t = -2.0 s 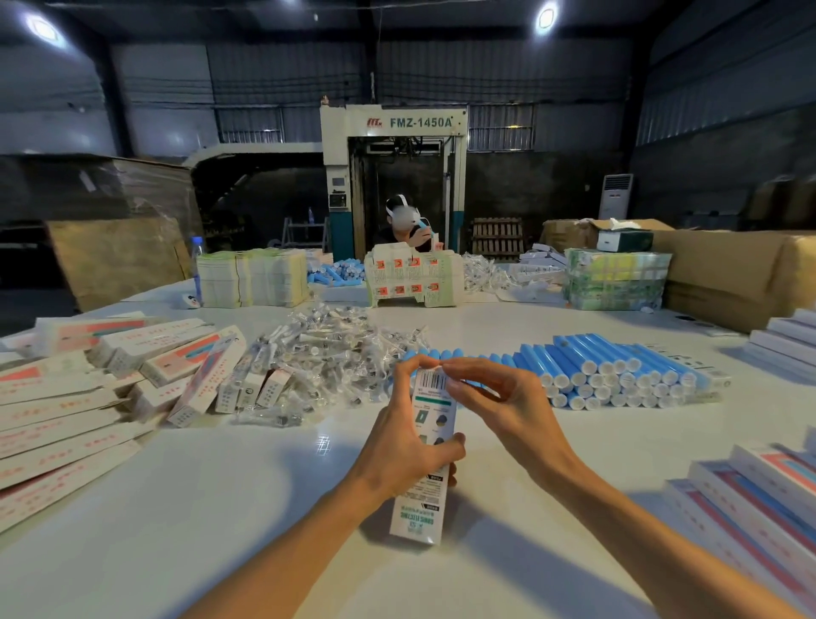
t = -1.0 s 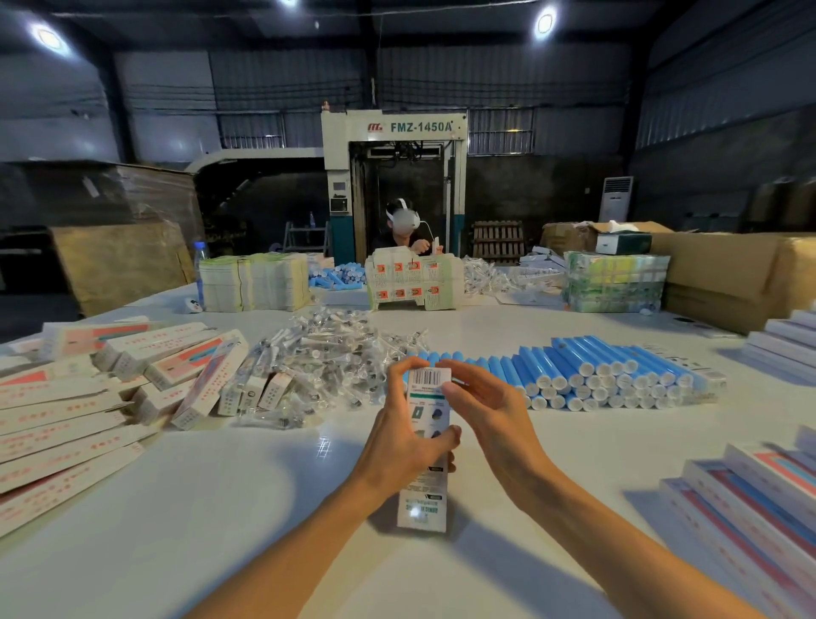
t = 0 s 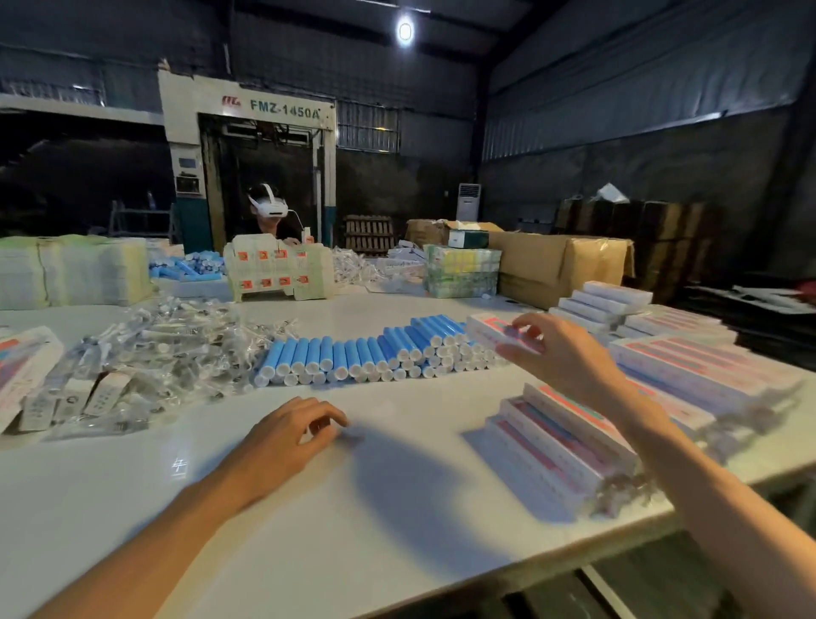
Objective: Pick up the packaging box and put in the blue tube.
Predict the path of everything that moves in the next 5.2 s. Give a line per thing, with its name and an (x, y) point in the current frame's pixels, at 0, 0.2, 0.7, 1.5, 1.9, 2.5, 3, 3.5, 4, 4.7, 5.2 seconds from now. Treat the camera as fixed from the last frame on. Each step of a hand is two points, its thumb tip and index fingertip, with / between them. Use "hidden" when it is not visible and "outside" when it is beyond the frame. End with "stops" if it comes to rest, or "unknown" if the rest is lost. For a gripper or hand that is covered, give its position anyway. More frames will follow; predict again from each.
white printed packaging box: (516, 342) (617, 351) (626, 359) hidden hidden hidden hidden hidden hidden hidden hidden
white printed packaging box: (25, 376) (25, 376) (25, 376) (25, 376) (25, 376) (58, 358) (235, 290) (264, 362) (249, 373) (259, 374) (261, 379)
blue tube: hidden hidden hidden hidden hidden hidden hidden (391, 335) (400, 333) (326, 259) (306, 293)
left hand: (333, 429)/(346, 427) (335, 432)/(348, 431) (339, 438)/(348, 440) (236, 380)/(241, 393) (71, 367)/(20, 363) (37, 385)/outside (241, 306)/(230, 306) (285, 374)/(288, 368) (264, 376)/(281, 373) (290, 376)/(283, 367) (294, 378)/(291, 368)
right hand: (496, 345)/(509, 330) (587, 358)/(608, 340) (592, 351)/(610, 333) (268, 378)/(267, 401) (266, 389)/(259, 406) (259, 391)/(251, 411) (289, 368)/(284, 373) (397, 346)/(397, 337) (398, 353)/(402, 338) (311, 261)/(350, 226) (297, 305)/(311, 257)

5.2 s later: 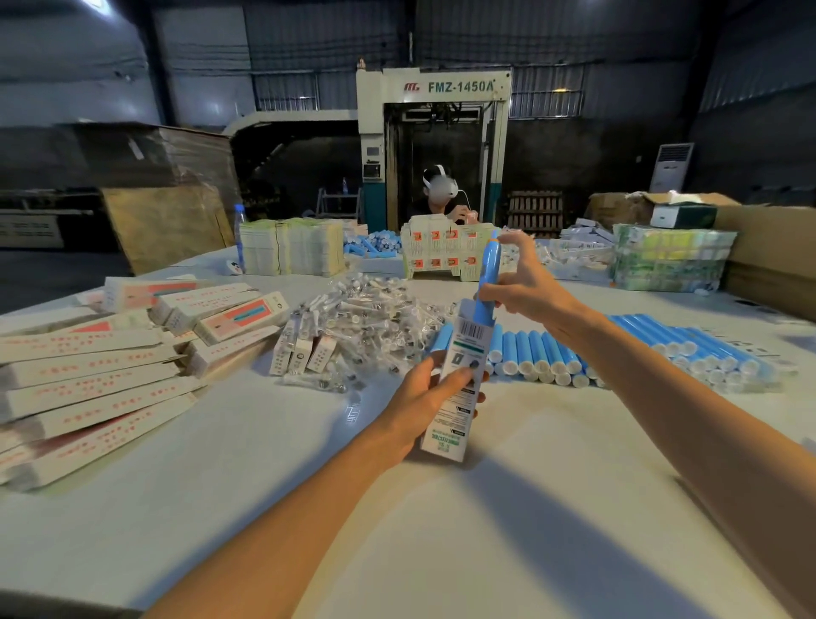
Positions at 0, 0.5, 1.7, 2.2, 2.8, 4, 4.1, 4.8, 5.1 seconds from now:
white printed packaging box: (459, 383) (426, 371) (392, 362) (488, 399) (493, 398) (484, 398) (480, 399) (469, 412) (473, 414)
applicator in clear wrapper: hidden hidden (425, 377) (546, 304) (477, 317) hidden hidden hidden hidden
left hand: (470, 372)/(465, 358) (432, 354)/(432, 347) (389, 341)/(391, 334) (488, 385)/(471, 370) (488, 383)/(474, 369) (494, 411)/(464, 325) (493, 414)/(467, 328) stops
right hand: (477, 293)/(495, 241) (465, 302)/(458, 281) (455, 409)/(433, 385) (544, 301)/(549, 271) (478, 317)/(477, 323) (501, 319)/(500, 317) (496, 315)/(498, 307) (489, 328)/(486, 333) (488, 332)/(487, 331)

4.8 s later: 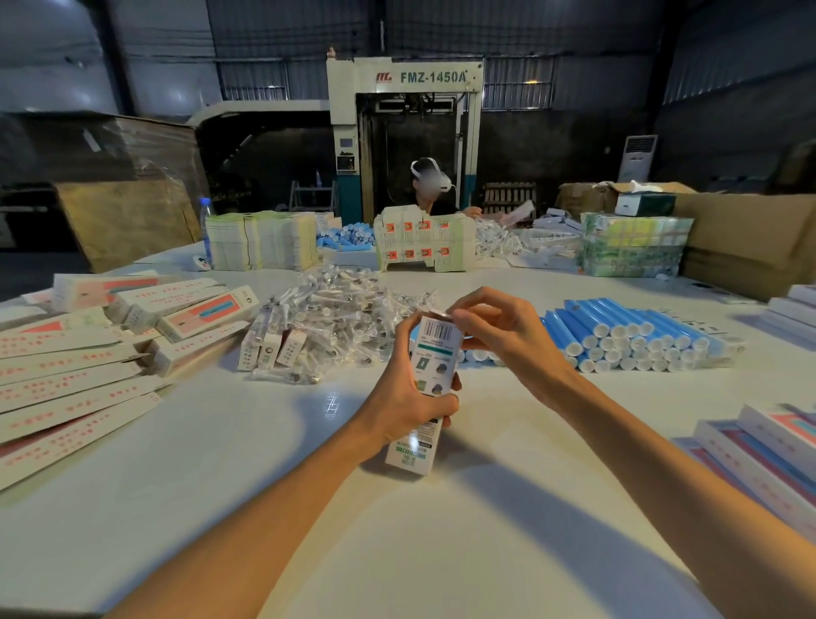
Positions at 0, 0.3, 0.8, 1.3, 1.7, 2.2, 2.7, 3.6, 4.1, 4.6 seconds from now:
white printed packaging box: (426, 393) (427, 395) (425, 394) (425, 395) (426, 392) (430, 388) (576, 343) (747, 409) hidden hidden
left hand: (455, 401)/(434, 317) (456, 402)/(431, 312) (456, 403)/(439, 303) (452, 401)/(436, 317) (450, 394)/(427, 316) (450, 370)/(413, 340) (479, 396)/(501, 400) (483, 426)/(501, 426) (412, 372)/(417, 386) (163, 363)/(141, 334)
right hand: (454, 314)/(452, 319) (453, 318)/(453, 318) (455, 319)/(450, 320) (455, 332)/(447, 318) (449, 345)/(443, 312) (455, 351)/(417, 361) (577, 347)/(575, 324) (662, 358)/(677, 350) (442, 358)/(441, 373) (435, 369)/(428, 383)

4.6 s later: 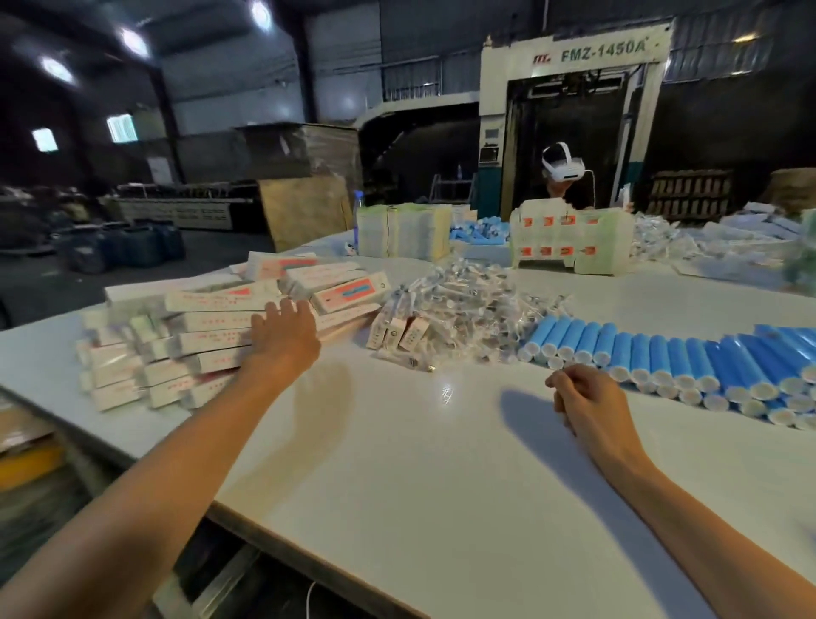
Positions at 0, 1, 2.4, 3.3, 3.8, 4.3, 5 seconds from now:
white printed packaging box: (229, 322) (378, 300) (522, 374) (526, 381) (457, 359) (435, 346) (526, 380)
blue tube: hidden hidden (704, 317) (576, 284) hidden hidden hidden
left hand: (311, 331)/(298, 305) (398, 270)/(398, 278) (537, 350)/(538, 341) (549, 354)/(546, 338) (456, 323)/(461, 329) (434, 316)/(436, 318) (552, 364)/(539, 342)
right hand: (558, 381)/(548, 394) (551, 381)/(542, 397) (720, 344)/(734, 313) (565, 303)/(580, 238) (508, 325)/(500, 315) (443, 319)/(446, 329) (634, 254)/(629, 239)

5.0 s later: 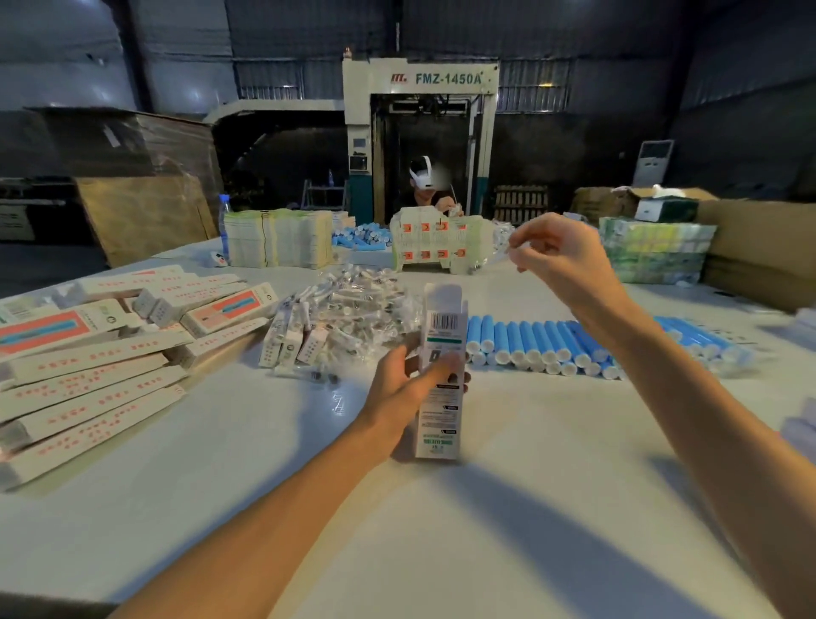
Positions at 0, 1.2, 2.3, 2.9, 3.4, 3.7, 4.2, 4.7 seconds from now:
white printed packaging box: (442, 374) (446, 375) (443, 397) (440, 395) (438, 396) (435, 395) (437, 389) (467, 339)
left hand: (459, 356)/(442, 338) (459, 356)/(439, 297) (471, 396)/(450, 317) (468, 398)/(441, 312) (470, 396)/(442, 313) (465, 397)/(442, 315) (456, 367)/(418, 325) (443, 350)/(458, 351)
right hand: (513, 254)/(509, 241) (465, 343)/(466, 304) (478, 311)/(469, 308) (467, 316)/(465, 315) (468, 320)/(458, 315) (463, 343)/(456, 318) (453, 347)/(450, 322) (473, 355)/(473, 329)

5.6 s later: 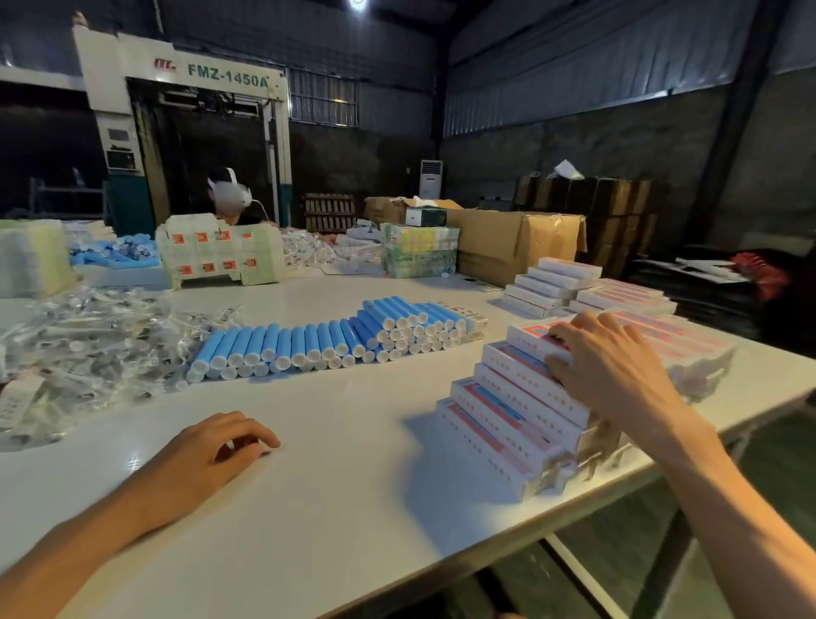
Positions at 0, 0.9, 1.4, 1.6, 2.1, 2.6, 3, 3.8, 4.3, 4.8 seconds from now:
white printed packaging box: outside outside outside outside outside (44, 333) (206, 377) (183, 381) (177, 379) (176, 377)
blue tube: hidden hidden hidden hidden hidden hidden hidden (344, 298) (247, 242) (223, 282)
left hand: (262, 450)/(279, 450) (172, 422)/(172, 404) outside outside outside (115, 344)/(92, 346) (243, 385)/(245, 385) (212, 372)/(230, 366) (213, 369)/(217, 364) (213, 367)/(216, 362)
right hand: (543, 351)/(550, 325) (227, 378)/(223, 394) (222, 378)/(211, 392) (221, 378)/(212, 392) (216, 384)/(208, 400) (212, 388)/(206, 403) (320, 315)/(324, 310) (344, 309)/(353, 312) (236, 234)/(254, 224) (205, 305)/(214, 245)

